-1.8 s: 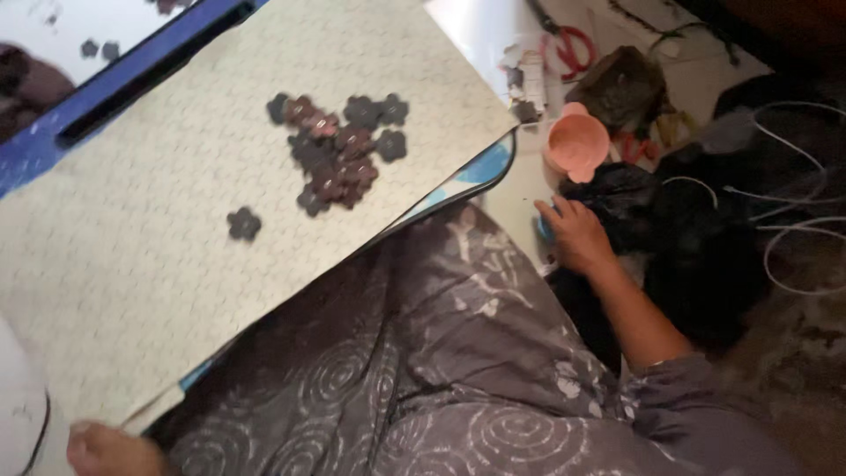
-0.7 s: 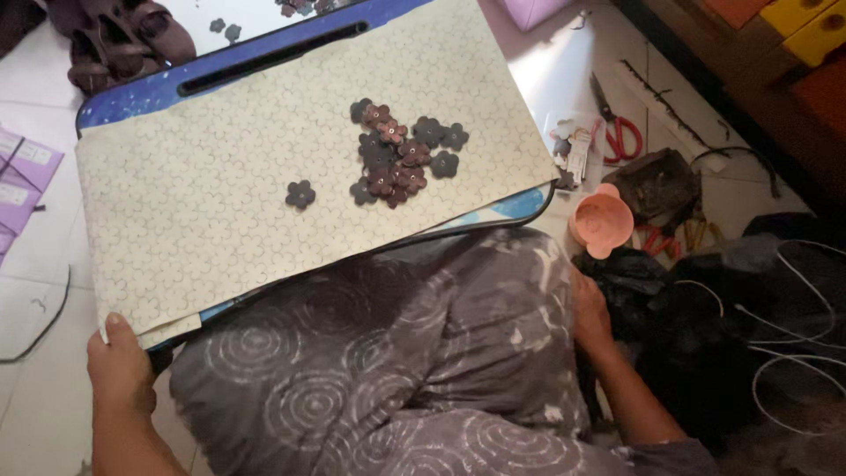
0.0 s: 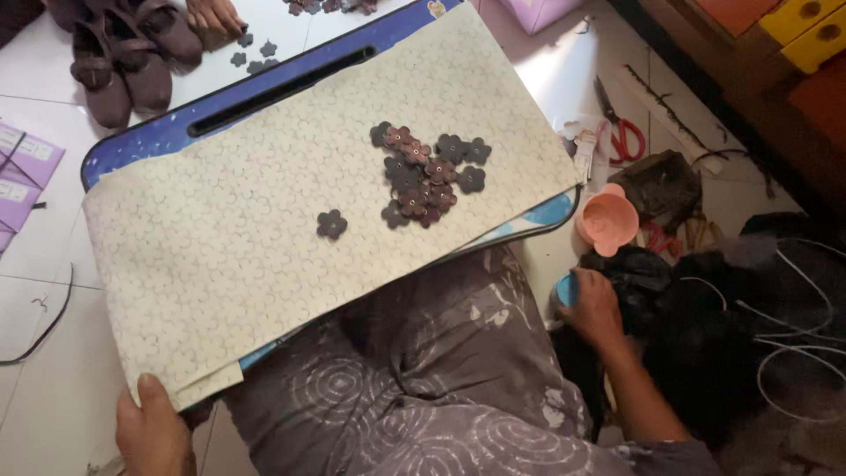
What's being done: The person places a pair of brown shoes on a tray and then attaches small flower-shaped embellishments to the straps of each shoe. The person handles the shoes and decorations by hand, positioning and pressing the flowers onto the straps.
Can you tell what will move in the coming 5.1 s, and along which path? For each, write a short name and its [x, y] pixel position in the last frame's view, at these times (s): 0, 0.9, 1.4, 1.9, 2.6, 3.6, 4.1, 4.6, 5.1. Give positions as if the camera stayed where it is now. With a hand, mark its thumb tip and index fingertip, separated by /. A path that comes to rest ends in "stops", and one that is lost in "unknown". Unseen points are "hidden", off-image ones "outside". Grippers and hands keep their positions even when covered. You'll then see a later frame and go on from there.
blue lap table with patterned cover: [330, 198] [380, 269] [415, 264] [395, 263] [377, 271] [358, 276] [425, 266] [413, 269] [396, 266]
round blue lid: [567, 291] [641, 289] [692, 287] [533, 158] [435, 177] stops
clear plastic glue cup: [560, 307] [633, 303] [684, 301] [518, 164] [434, 195] stops
left hand: [147, 377]/[154, 370] [171, 440]/[164, 418] [206, 434]/[194, 419] [190, 448]/[143, 421] [174, 412]/[177, 404] [143, 406]/[155, 423] [79, 244]/[35, 221] [177, 129]/[154, 124] [205, 147]/[168, 141]
right hand: [554, 303]/[570, 259] [584, 291]/[586, 255] [658, 306]/[660, 258] [547, 210]/[550, 127] [573, 193]/[592, 193] [545, 201]/[562, 212] [578, 199]/[600, 207] [583, 193]/[602, 206] [566, 192]/[588, 199]

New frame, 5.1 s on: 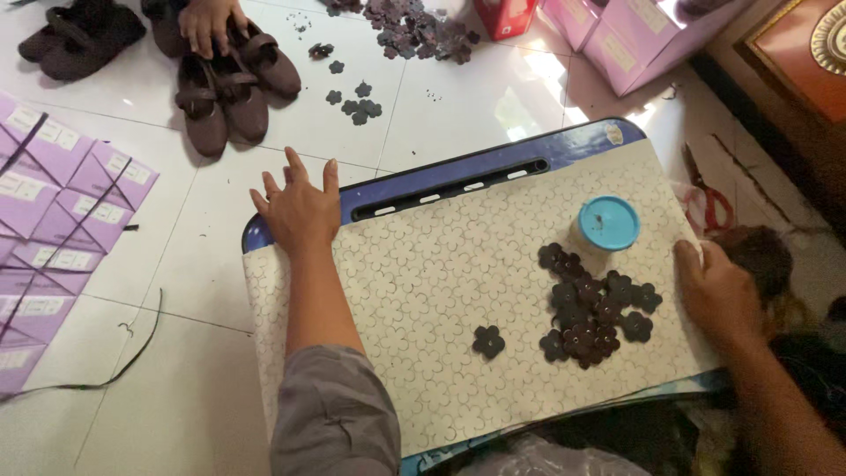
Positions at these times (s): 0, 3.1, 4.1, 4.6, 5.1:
blue lap table with patterned cover: [482, 294] hidden [488, 284] [521, 300] [537, 297]
brown strap shoe: hidden [71, 450] [431, 276] [416, 288] [416, 288]
brown strap shoe: hidden [182, 417] [404, 206] stops
left hand: [333, 163]/[291, 152] [99, 439]/[117, 442] [445, 304]/[414, 224] [222, 188]/[210, 184] [328, 206]/[290, 162]

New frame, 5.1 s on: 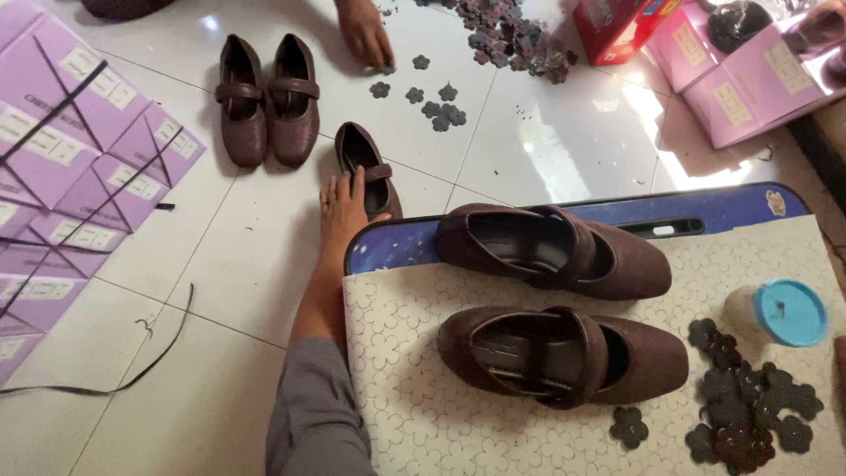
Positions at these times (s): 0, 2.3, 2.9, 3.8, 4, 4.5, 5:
blue lap table with patterned cover: [608, 350] [582, 323] [553, 351] stops
round blue lid: [793, 312] [793, 312] [793, 312] outside outside [787, 341] [767, 303]
clear plastic glue cup: [760, 317] [760, 317] [760, 317] [742, 380] [729, 366] [702, 293] [702, 313]
brown strap shoe: [368, 173] outside [312, 475] hidden hidden hidden hidden
left hand: [392, 214]/[360, 158] outside [260, 405]/[225, 389] [751, 432]/[752, 339] [746, 414]/[743, 326] [752, 328]/[688, 255] [741, 348]/[683, 274]
right hand: [756, 347]/[742, 363] [814, 330]/[825, 327] [732, 354]/[768, 285] outside outside [771, 305]/[753, 296] [764, 281]/[757, 259]

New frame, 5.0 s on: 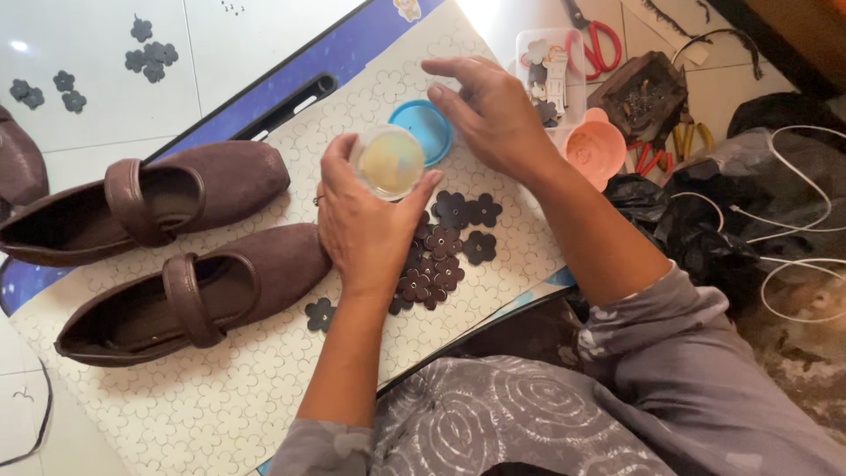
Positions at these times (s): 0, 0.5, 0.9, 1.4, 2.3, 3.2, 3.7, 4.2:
clear plastic glue cup: [390, 163] [434, 175] [431, 169] stops
left hand: [439, 177]/[346, 134] [473, 213]/[366, 123] [461, 249]/[455, 234] [414, 304]/[407, 286] [412, 315]/[403, 307] [374, 347]/[367, 352] [295, 363]/[287, 363] [333, 317]/[316, 297]
right hand: [432, 97]/[427, 72] [515, 149]/[507, 149] [504, 239]/[480, 235] [455, 295]/[436, 282] [476, 281]/[452, 286] [480, 287]/[463, 292] [467, 313]/[467, 313] [436, 200]/[446, 158]

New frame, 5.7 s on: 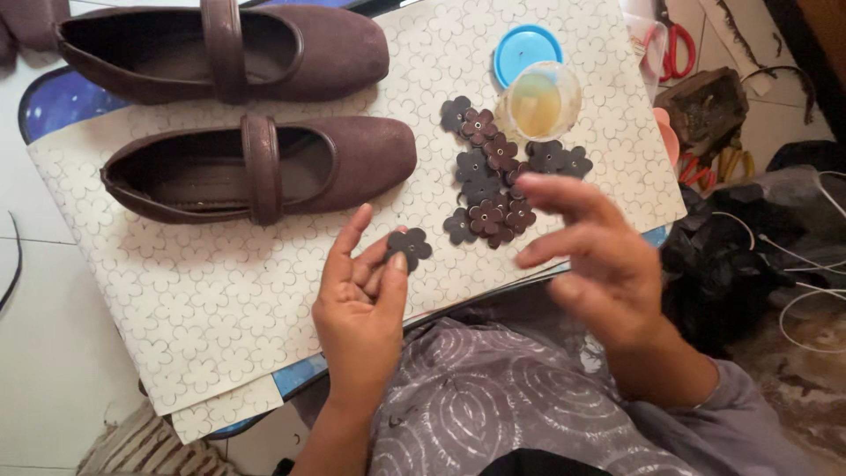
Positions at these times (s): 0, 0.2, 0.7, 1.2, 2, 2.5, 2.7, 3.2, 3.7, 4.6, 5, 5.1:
brown strap shoe: [260, 169] [260, 169] [260, 169] [260, 169] [260, 169] [288, 271] [289, 269] [284, 268] [288, 265] [304, 262] [306, 255] [259, 262]
small leather flower with stud: [410, 247] [430, 262] [433, 270] [428, 272] [402, 247] [341, 312] [316, 315] [297, 302] [300, 297] [309, 296] [307, 298] [253, 303]
left hand: [400, 261]/[363, 211] [416, 275]/[378, 214] [418, 280]/[370, 215] [409, 281]/[362, 217] [291, 227]/[250, 198] [284, 289]/[293, 299] [254, 283]/[292, 296] [245, 291]/[296, 306] [315, 300]/[308, 308] [325, 299]/[304, 309] [314, 300]/[278, 351] [264, 310]/[244, 337]
right hand: [538, 278]/[520, 260] [486, 286]/[464, 276] [473, 277]/[453, 264] [485, 294]/[466, 283] [438, 248]/[433, 189] [379, 297]/[355, 227] [359, 300]/[328, 234] [343, 292]/[315, 232] [343, 292]/[317, 234] [464, 259]/[459, 193] [572, 203]/[598, 144] [584, 181]/[614, 124]

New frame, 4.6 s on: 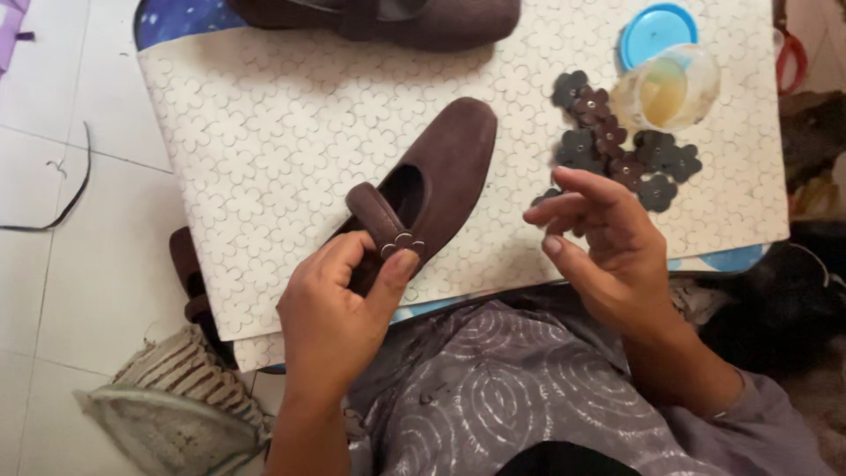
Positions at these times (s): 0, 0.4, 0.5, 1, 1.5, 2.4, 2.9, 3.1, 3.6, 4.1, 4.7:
brown strap shoe: [400, 214] [394, 209] [343, 208] [336, 197] stops
small leather flower with stud: [403, 249] [388, 252] [331, 248] [378, 158] stops
small leather flower with stud: [582, 202] [582, 202] [582, 202] [582, 202] [581, 206] [586, 250] [566, 249] [563, 253] [560, 257] [559, 260] [569, 282]
left hand: [412, 256]/[383, 263] [389, 256]/[349, 299] [338, 258]/[314, 281] [390, 249]/[367, 195] [563, 223]/[564, 193] [557, 253]/[555, 228] [544, 262]/[522, 202] [539, 263]/[517, 203] [537, 262]/[513, 198] [533, 261]/[507, 197] [537, 277]/[520, 212]
right hand: [552, 241]/[564, 171] [678, 202]/[726, 143] [700, 180]/[753, 123] [597, 150]/[647, 90] [612, 163]/[664, 133] [659, 276]/[641, 257] [593, 265]/[584, 246] [591, 266]/[583, 249] [585, 270]/[574, 253] [599, 255]/[589, 239] [584, 269]/[627, 241]

